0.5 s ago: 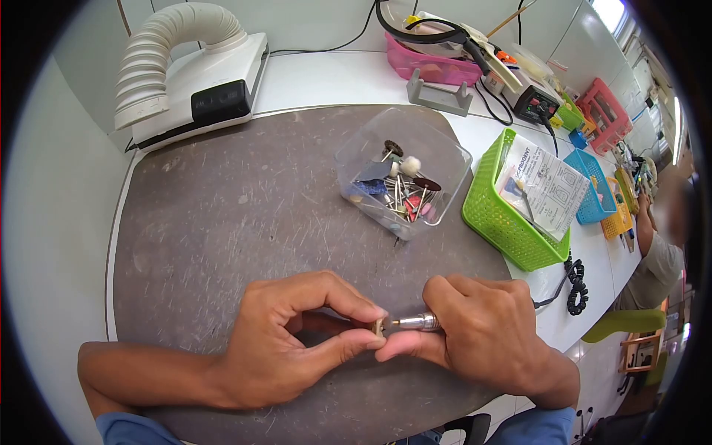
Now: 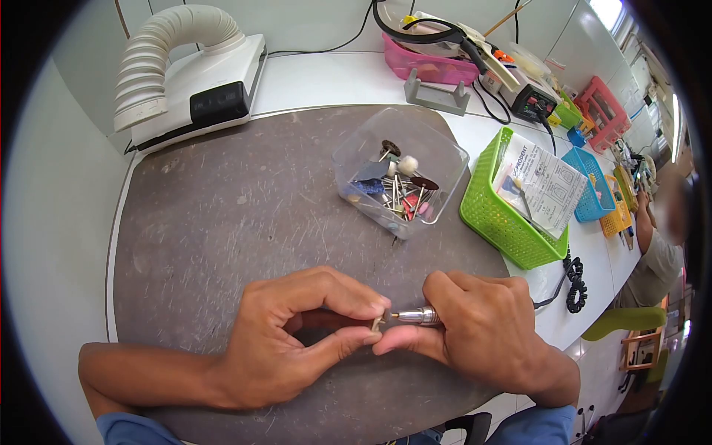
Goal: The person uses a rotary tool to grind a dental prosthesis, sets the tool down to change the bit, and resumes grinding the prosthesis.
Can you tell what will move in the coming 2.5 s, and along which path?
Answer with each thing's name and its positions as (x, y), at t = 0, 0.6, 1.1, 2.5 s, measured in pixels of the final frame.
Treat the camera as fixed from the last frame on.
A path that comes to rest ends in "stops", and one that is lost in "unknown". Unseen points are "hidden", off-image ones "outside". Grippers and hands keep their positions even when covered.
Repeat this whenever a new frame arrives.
silver rotary tool handpiece: (422, 316) (421, 317) (421, 316) (439, 313)

